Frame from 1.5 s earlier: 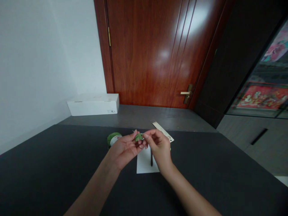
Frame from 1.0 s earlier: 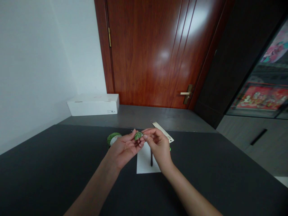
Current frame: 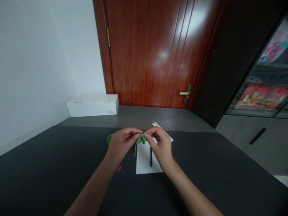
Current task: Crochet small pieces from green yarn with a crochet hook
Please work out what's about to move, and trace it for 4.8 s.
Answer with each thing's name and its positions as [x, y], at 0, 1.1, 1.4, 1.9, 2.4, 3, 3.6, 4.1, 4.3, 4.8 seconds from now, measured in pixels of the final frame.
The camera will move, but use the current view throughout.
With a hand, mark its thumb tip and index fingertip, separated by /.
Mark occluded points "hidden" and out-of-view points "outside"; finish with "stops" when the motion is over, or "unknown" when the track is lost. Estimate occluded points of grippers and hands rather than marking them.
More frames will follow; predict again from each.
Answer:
left hand: [141, 137]/[141, 132] [141, 138]/[138, 134] [142, 139]/[140, 135] [144, 141]/[143, 139] [144, 140]/[142, 136] [144, 141]/[143, 138] [142, 138]/[143, 132] [144, 139]/[141, 136] stops
right hand: [145, 134]/[146, 136] [143, 136]/[145, 133] [148, 130]/[150, 133] [149, 127]/[149, 130] [145, 132]/[150, 129] [143, 138]/[148, 132] [147, 134]/[147, 129] [143, 132]/[151, 132] [143, 133]/[150, 132] [142, 133]/[149, 133]

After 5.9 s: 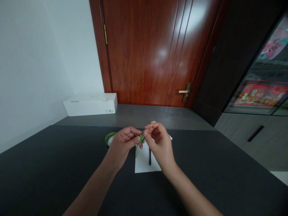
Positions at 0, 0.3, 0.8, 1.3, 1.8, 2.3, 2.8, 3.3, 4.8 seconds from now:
small green crocheted piece: [142, 139] [141, 139] [138, 134] [141, 137] [141, 139] stops
right hand: [144, 133]/[147, 129] [144, 132]/[146, 128] [144, 133]/[144, 129] [144, 133]/[146, 133] [143, 134]/[145, 134] [145, 130]/[147, 132] [143, 132]/[146, 136] stops

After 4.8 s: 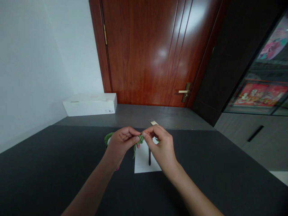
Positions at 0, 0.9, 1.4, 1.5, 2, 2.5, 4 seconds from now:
right hand: [145, 133]/[145, 138] [144, 133]/[143, 135] [144, 134]/[143, 135] [144, 134]/[143, 135] [145, 133]/[144, 137] [145, 133]/[143, 137] [141, 136]/[144, 130]

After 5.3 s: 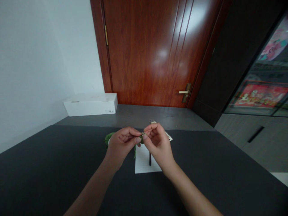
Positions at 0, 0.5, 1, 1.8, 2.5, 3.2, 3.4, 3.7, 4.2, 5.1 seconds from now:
small green crocheted piece: [142, 139] [141, 139] [141, 138] [141, 137] [142, 137] [138, 131] [137, 130] [139, 132] [139, 137] [141, 138]
left hand: [142, 139]/[139, 138] [141, 139]/[139, 137] [141, 137]/[139, 138] [140, 137]/[141, 139] [139, 138]/[140, 140] [135, 133]/[136, 135] [133, 133]/[137, 136] [135, 134]/[137, 136] [138, 136]/[138, 137] [140, 138]/[142, 129]
right hand: [143, 135]/[146, 133] [142, 135]/[145, 135] [141, 135]/[144, 134] [141, 136]/[143, 130] [142, 135]/[144, 135] [145, 134]/[147, 130] [141, 135]/[142, 137] [145, 131]/[144, 130] [141, 136]/[141, 135] [142, 134]/[145, 135]

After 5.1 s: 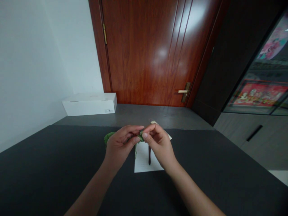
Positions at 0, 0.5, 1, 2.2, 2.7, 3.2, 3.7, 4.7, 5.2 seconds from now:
small green crocheted piece: [140, 137] [142, 137] [141, 138] [142, 137] [143, 139] [144, 142] [143, 139] [143, 140] [144, 144]
left hand: [140, 138]/[141, 128] [139, 138]/[139, 136] [140, 138]/[142, 134] [140, 138]/[140, 137] [141, 140]/[142, 141] [143, 141]/[144, 145] [142, 139]/[140, 139] [141, 140]/[140, 140] [142, 141]/[143, 146]
right hand: [142, 134]/[145, 135] [143, 132]/[145, 135] [143, 132]/[145, 133] [144, 131]/[145, 135] [145, 130]/[146, 139] [144, 134]/[145, 142] [145, 132]/[148, 133] [144, 131]/[143, 136] [141, 145]/[145, 141]

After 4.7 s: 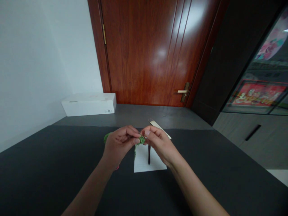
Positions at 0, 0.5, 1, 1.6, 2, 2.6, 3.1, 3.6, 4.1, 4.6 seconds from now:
left hand: [140, 139]/[139, 139] [141, 141]/[142, 146] [142, 142]/[140, 141] [142, 139]/[137, 135] [142, 138]/[139, 135] [141, 138]/[140, 138] stops
right hand: [144, 131]/[142, 136] [140, 145]/[144, 141] [143, 132]/[145, 135] [143, 132]/[149, 129] [144, 133]/[150, 129] [144, 134]/[150, 131] [145, 134]/[149, 133] stops

